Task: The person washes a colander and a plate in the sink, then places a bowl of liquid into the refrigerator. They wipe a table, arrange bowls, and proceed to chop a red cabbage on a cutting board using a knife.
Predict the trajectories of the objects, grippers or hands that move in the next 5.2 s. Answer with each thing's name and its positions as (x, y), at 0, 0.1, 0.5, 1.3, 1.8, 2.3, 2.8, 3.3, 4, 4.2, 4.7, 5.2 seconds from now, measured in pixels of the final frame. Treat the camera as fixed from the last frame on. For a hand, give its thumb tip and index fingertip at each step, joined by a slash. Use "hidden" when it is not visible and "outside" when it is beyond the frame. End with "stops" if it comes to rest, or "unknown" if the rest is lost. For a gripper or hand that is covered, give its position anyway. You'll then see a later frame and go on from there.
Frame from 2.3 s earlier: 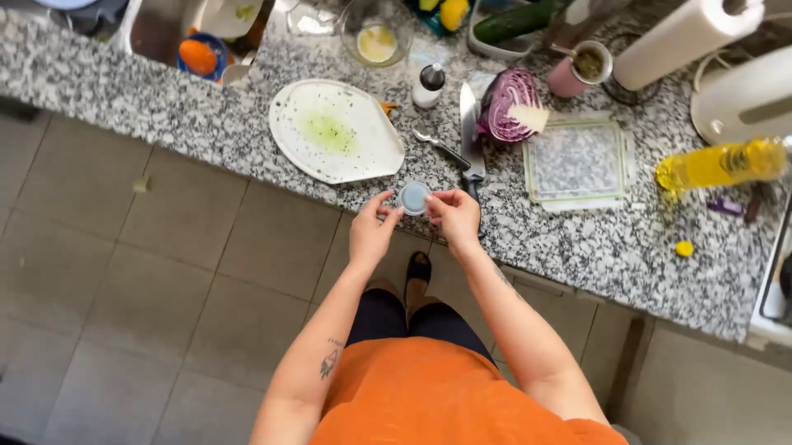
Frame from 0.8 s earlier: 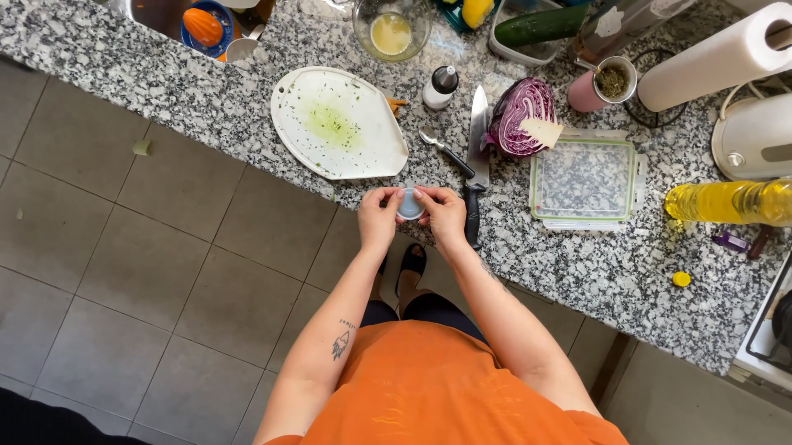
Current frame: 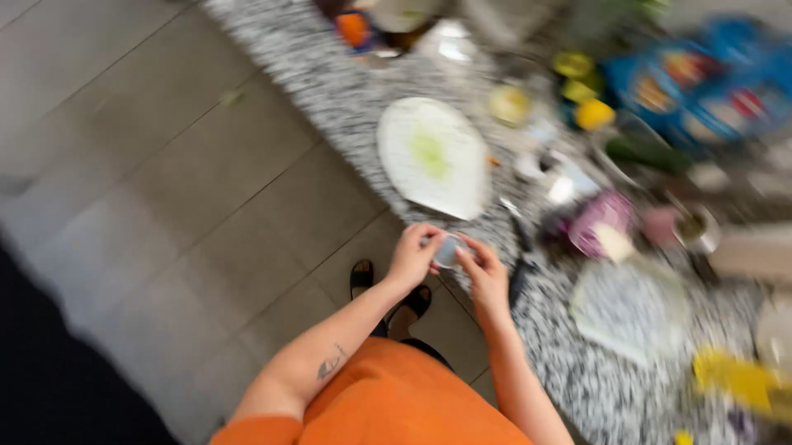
small round lidded container: (448, 251) (418, 245) (183, 177) outside outside outside outside outside outside outside hidden hidden
left hand: (441, 235)/(442, 235) (409, 227)/(410, 227) (162, 171)/(170, 168) outside outside outside outside outside outside outside unknown
right hand: (457, 251)/(461, 238) (422, 248)/(428, 225) (186, 180)/(187, 164) outside outside outside outside outside outside outside outside outside

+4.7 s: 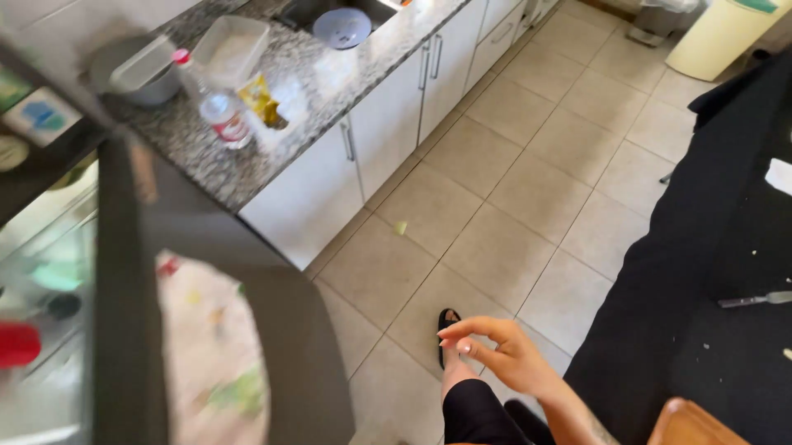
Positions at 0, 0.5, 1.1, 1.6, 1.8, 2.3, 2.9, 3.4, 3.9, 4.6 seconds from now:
light blue colander: (342, 27) (342, 27) (342, 27) (342, 27) (342, 27) (337, 25) outside outside (349, 4) outside
right hand: (460, 340)/(444, 335) (552, 110)/(544, 117) outside outside outside outside outside outside outside outside

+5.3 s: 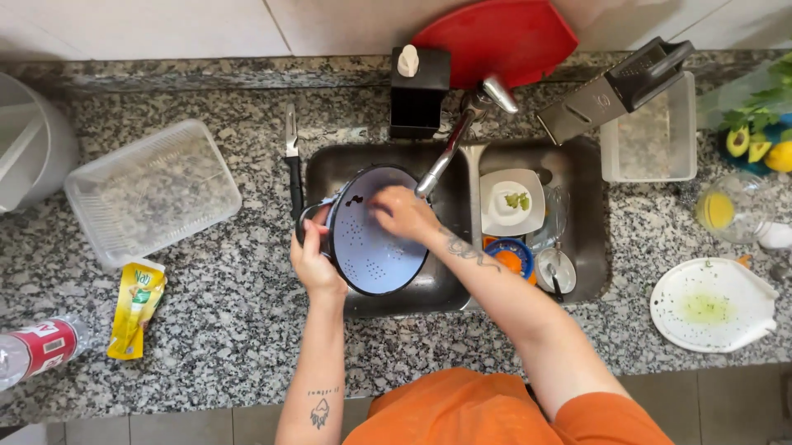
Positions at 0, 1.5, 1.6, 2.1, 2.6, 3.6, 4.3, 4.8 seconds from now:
light blue colander: (377, 231) (376, 227) (381, 238) (430, 241) (385, 231) (398, 217) (345, 249) (393, 228)
left hand: (306, 219)/(326, 235) (324, 210)/(321, 212) (307, 218)/(307, 221) (347, 227)/(375, 235) (330, 218)/(338, 238) (442, 246)/(434, 244) (311, 244)/(308, 246) (361, 183)/(340, 180)
right hand: (370, 212)/(369, 205) (405, 196)/(400, 201) (411, 209)/(413, 217) (465, 201)/(475, 199) (372, 224)/(374, 214) (456, 224)/(448, 216) (387, 208)/(392, 196) (434, 245)/(447, 248)

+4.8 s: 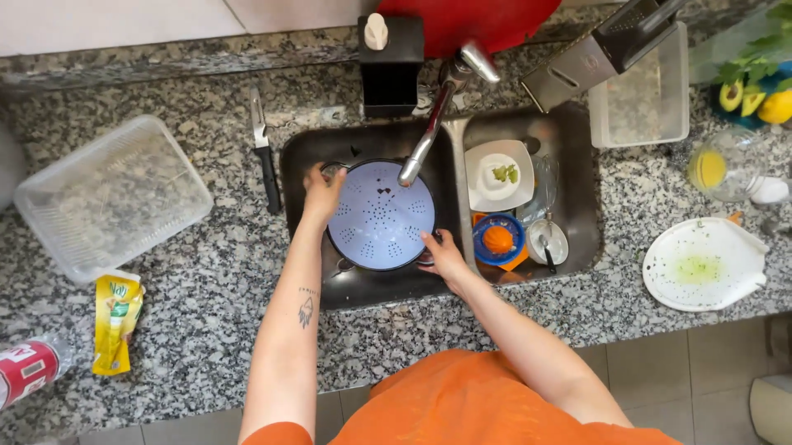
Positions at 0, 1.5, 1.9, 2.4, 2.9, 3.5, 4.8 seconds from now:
white oval cutting board: (704, 263) (696, 275) (512, 207) (513, 196) (530, 192) (495, 213) (467, 218)
chrome faucet spout: (426, 141) (496, 135) (516, 145) stops
left hand: (342, 171)/(321, 168) (521, 180)/(492, 182) (459, 215)/(456, 208) (496, 193)/(476, 173) (521, 192)/(501, 173) (474, 213)/(466, 200) (462, 238)/(457, 219)
right hand: (423, 230)/(437, 231) (753, 311)/(746, 295) (571, 220)/(563, 209) (509, 193)/(518, 175) (506, 161)/(516, 144) (527, 165)/(543, 140) (512, 106)/(513, 72)

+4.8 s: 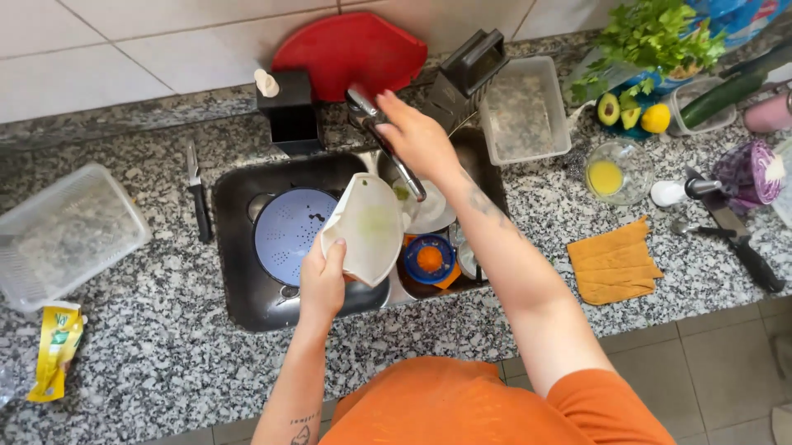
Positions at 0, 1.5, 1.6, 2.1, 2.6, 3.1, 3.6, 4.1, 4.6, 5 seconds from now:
white oval cutting board: (365, 229) (351, 61) stops
orange cleaning cloth: (613, 265) (613, 265) (613, 265) (531, 278) (356, 330) (241, 402) (397, 337) (705, 279) (646, 209) (627, 214)
glass bowl of yellow liquid: (614, 173) (614, 173) (614, 173) (614, 173) (614, 173) (614, 173) (614, 173) (614, 173) (594, 195) (494, 267)
left hand: (338, 240)/(341, 226) (343, 106)/(336, 64) (328, 147)/(322, 120) (374, 313)/(376, 307) (284, 421)/(291, 413) (223, 435)/(232, 425) (325, 351)/(332, 344) (620, 183)/(592, 186) (587, 205)/(579, 207) (487, 291)/(486, 286)
right hand: (385, 128)/(382, 101) (459, 87)/(473, 58) (596, 161)/(599, 150) (536, 274)/(565, 244) (344, 371)/(329, 332) (253, 443)/(211, 435) (397, 354)/(383, 335) (689, 279)/(707, 261) (610, 211)/(627, 187) (591, 212)/(610, 187)

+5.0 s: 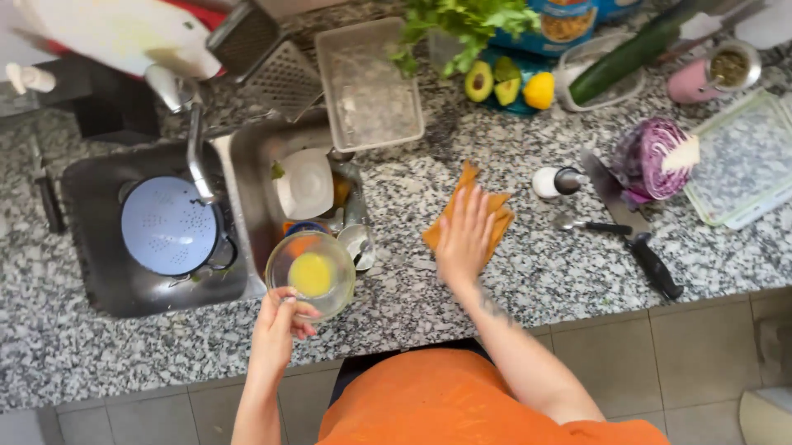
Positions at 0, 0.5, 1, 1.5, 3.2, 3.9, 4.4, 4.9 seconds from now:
orange cleaning cloth: (469, 219) (364, 198) (298, 268) (295, 338) hidden hidden hidden hidden
glass bowl of yellow liquid: (311, 274) (264, 323) (259, 327) (202, 345) outside outside outside outside
left hand: (290, 302)/(296, 295) (243, 351)/(251, 343) (240, 355)/(246, 346) (185, 383)/(192, 372) outside outside outside outside
right hand: (443, 213)/(463, 185) (358, 209)/(345, 180) (331, 245)/(320, 240) (195, 373)/(190, 325) outside unknown

